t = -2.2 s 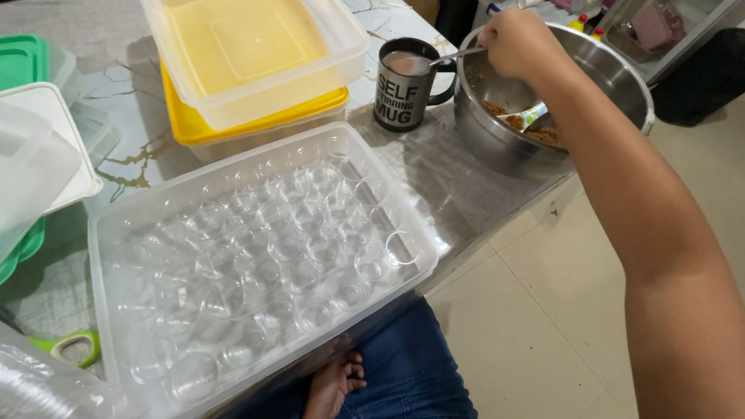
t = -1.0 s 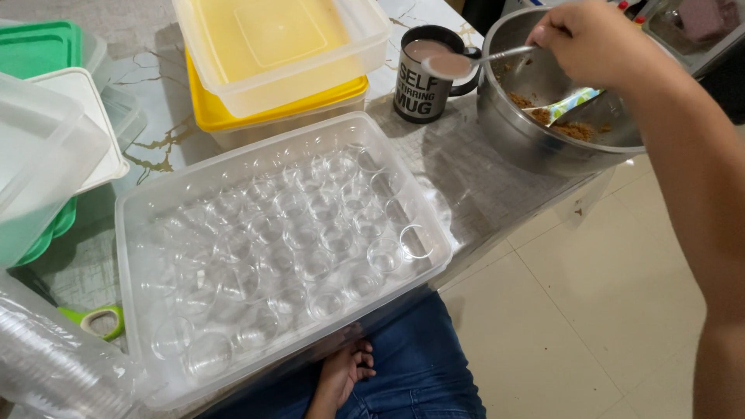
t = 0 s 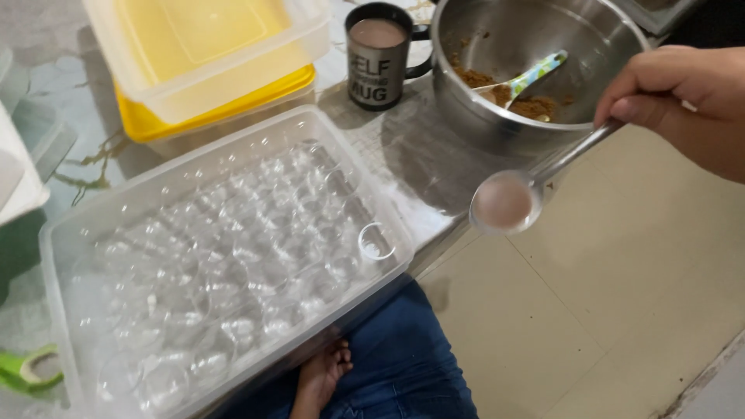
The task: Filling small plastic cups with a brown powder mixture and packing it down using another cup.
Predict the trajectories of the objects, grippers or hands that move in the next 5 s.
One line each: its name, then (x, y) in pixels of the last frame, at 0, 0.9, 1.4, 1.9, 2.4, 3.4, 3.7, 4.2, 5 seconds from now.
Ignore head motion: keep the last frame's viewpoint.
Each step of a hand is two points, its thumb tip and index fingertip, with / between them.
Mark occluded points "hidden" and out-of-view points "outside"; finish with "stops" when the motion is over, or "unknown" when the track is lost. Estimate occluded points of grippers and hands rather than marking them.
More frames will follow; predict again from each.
silver metal spoon: (547, 172) (650, 349) (716, 395) (664, 333) (438, 5) (420, 25) (420, 25) (420, 25) hidden
steel mixing bowl: (536, 68) (536, 68) (536, 68) (536, 68) (536, 68) (520, 91) (515, 111) (589, 233) (468, 339)
left hand: (328, 341)/(340, 337) (311, 337)/(338, 334) (309, 336)/(336, 335) (308, 336)/(334, 334) (320, 338)/(340, 333) (339, 338)/(346, 332) (331, 339)/(342, 332) (382, 340)/(387, 327) (407, 393)/(374, 322)
right hand: (616, 110)/(610, 120) (672, 296)/(664, 291) (703, 393)/(714, 357) (674, 207)/(707, 216) outside (497, 195)/(490, 174) (554, 216)/(558, 152) (646, 330)/(646, 340) (526, 401)/(535, 397)

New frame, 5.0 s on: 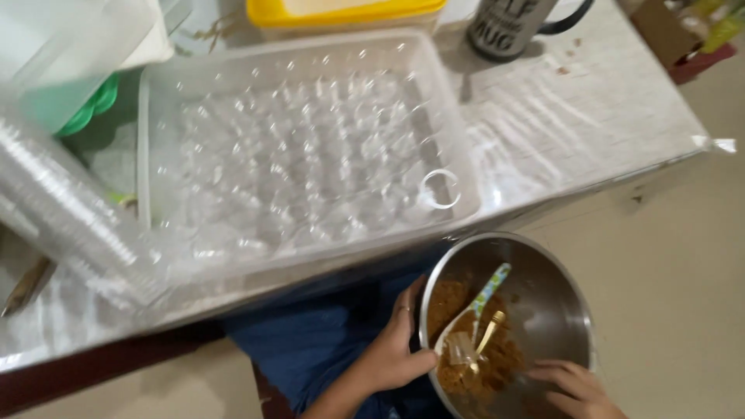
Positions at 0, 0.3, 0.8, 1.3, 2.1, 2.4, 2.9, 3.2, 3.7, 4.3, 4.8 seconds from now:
steel mixing bowl: (506, 328) (441, 328) (412, 306) (401, 296) (397, 291) (398, 295) (398, 293) (401, 294) (400, 296) (411, 303) (422, 300)
white rice paddle with patterned handle: (471, 312) (471, 312) (471, 312) (471, 312) (401, 297) (398, 280) (408, 246) (386, 269) (394, 254) (474, 278) (552, 117)
left hand: (435, 355)/(420, 279) (368, 370)/(351, 305) (351, 320)/(333, 283) (329, 317)/(316, 280) (347, 308)/(353, 298) (351, 310)/(359, 302) (343, 298)/(346, 290) (345, 297)/(348, 288) (351, 299)/(353, 290) (351, 297)/(351, 288) (368, 299)/(348, 265)
right hand: (539, 408)/(549, 408) (492, 398)/(491, 384) (459, 350)/(473, 345) (436, 283)/(425, 275) (444, 288)/(432, 281) (452, 288)/(437, 275) (455, 266)/(449, 256) (429, 267)/(415, 254) (438, 257)/(429, 247) (512, 261)/(507, 265) (582, 151)/(586, 142)

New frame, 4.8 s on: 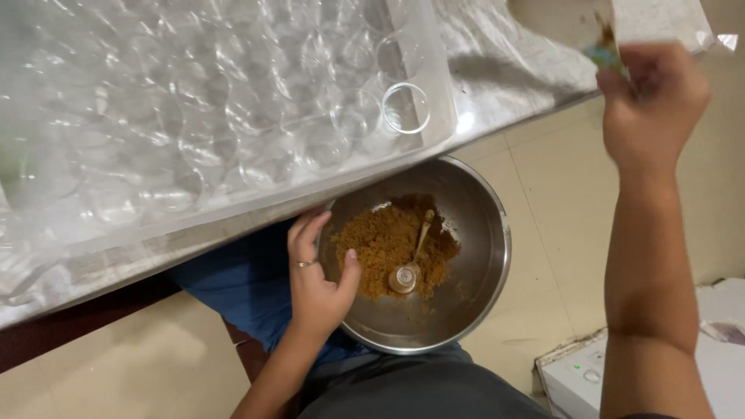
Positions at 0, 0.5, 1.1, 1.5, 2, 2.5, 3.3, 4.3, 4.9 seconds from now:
white rice paddle with patterned handle: (582, 29) (586, 50) (586, 50) (586, 50) hidden hidden hidden hidden hidden
small gold spoon: (420, 241) (420, 241) (420, 241) (420, 241) (405, 247) (413, 261) (392, 286) (393, 275) (401, 220)
small clear shot cup: (404, 278) (404, 278) (391, 272) (394, 202) stops
left hand: (350, 252)/(326, 215) (343, 248)/(317, 215) (342, 248)/(316, 212) (341, 248)/(317, 213) (344, 248)/(326, 213) (333, 245)/(309, 211) (336, 236)/(333, 204) (336, 241)/(335, 211) (343, 243)/(341, 214)
right hand: (610, 77)/(619, 64) (542, 125)/(538, 114) (409, 286)/(389, 266) (403, 211)/(417, 188) (442, 232)/(430, 227) (441, 248)/(431, 237) (419, 300)/(406, 291) (420, 283)/(408, 275) (450, 250)/(431, 229)

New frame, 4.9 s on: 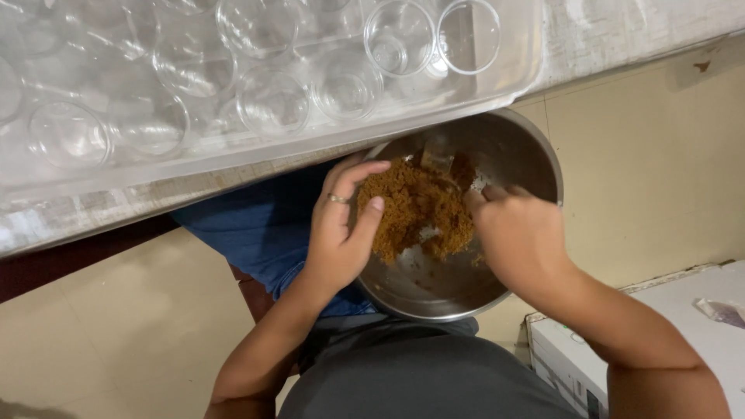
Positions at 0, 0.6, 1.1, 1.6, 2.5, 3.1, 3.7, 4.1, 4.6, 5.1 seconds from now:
steel mixing bowl: (455, 215) (454, 212) (458, 215) (452, 217) (457, 222) (463, 224) (466, 222) (462, 228) (458, 238) (459, 241)
small gold spoon: (452, 183) (433, 231) (419, 228) (426, 229) (435, 228) (444, 227) (430, 230) (434, 238) (590, 213) hidden
left hand: (380, 199)/(384, 167) (384, 203)/(382, 168) (386, 206)/(389, 172) (365, 189)/(374, 168) (361, 182)/(374, 164) (363, 180)/(378, 165) (369, 184)/(384, 166) stops
right hand: (493, 222)/(475, 195) (461, 249)/(442, 236) (430, 244)/(423, 226) (445, 240)/(437, 230) (446, 238)/(440, 228) (450, 234)/(442, 225) (436, 240)/(434, 233) (445, 242)/(436, 236) (592, 225)/(569, 197) (624, 78)/(618, 53)

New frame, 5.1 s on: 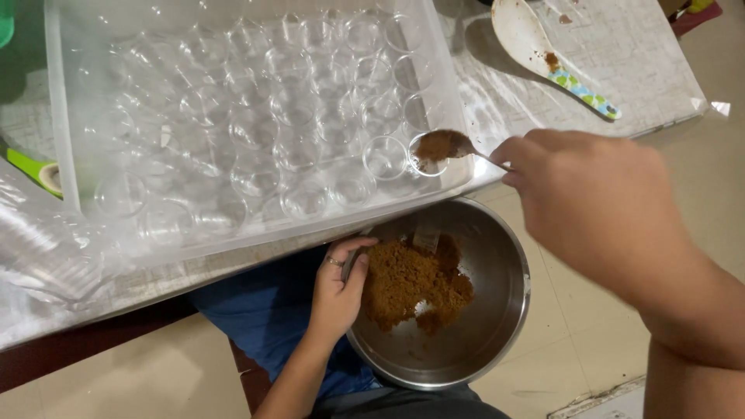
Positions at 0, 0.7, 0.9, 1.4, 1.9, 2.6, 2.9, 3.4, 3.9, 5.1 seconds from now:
small gold spoon: (475, 152) (504, 211) (437, 287) (404, 289) (401, 289) (425, 298) stops
small clear shot cup: (426, 240) (426, 240) (426, 240) (426, 240) (426, 240) (426, 240) (426, 240) (425, 237) (424, 234) (441, 255)
clear plastic cup: (428, 155) (428, 155) (428, 155) (428, 155) (428, 155) (439, 172) (445, 182) (458, 203) (412, 288) (423, 275)
left hand: (364, 258)/(372, 243) (363, 261)/(370, 247) (362, 256)/(369, 243) (365, 257)/(374, 244) (360, 267)/(365, 246) (405, 172)/(419, 164) (399, 158)/(395, 163) (451, 209)/(433, 207) (420, 313)/(422, 262) (425, 300)/(396, 219)
right hand: (509, 174)/(504, 161) (534, 234)/(528, 217) (467, 306)/(451, 297) (413, 313)/(413, 308) (413, 313)/(408, 304) (421, 305)/(427, 281) (447, 264)/(439, 241) (432, 257)/(444, 259) (435, 246)/(437, 236) (469, 266)/(464, 259)

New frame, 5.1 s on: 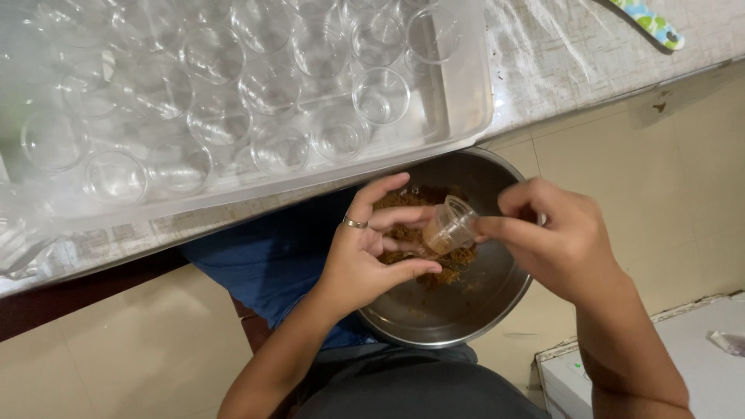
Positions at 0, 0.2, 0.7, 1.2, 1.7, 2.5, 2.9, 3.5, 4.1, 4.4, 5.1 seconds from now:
small clear shot cup: (452, 223) (422, 228) (417, 237) (415, 242) (408, 236) (405, 244) hidden hidden hidden hidden (414, 331)
clear plastic cup: (433, 237) (421, 227) (419, 228) (418, 233) (415, 222) (420, 218) hidden hidden hidden hidden (436, 265)
left hand: (432, 268)/(402, 175) (431, 259)/(402, 186) (426, 240)/(414, 200) (431, 242)/(416, 209) (424, 259)/(411, 188) (427, 242)/(420, 197) (426, 253)/(432, 237) (409, 217)/(420, 211) (439, 252)/(436, 240) (390, 233)/(421, 200) (395, 245)/(430, 200)
right hand: (487, 232)/(481, 224) (471, 269)/(471, 204) (443, 243)/(445, 210) (432, 240)/(429, 211) (426, 223)/(426, 207) (431, 223)/(434, 209) (432, 233)/(412, 221) (460, 90)/(447, 76) (428, 254)/(427, 201) (414, 268)/(398, 219) (448, 300)/(414, 213)

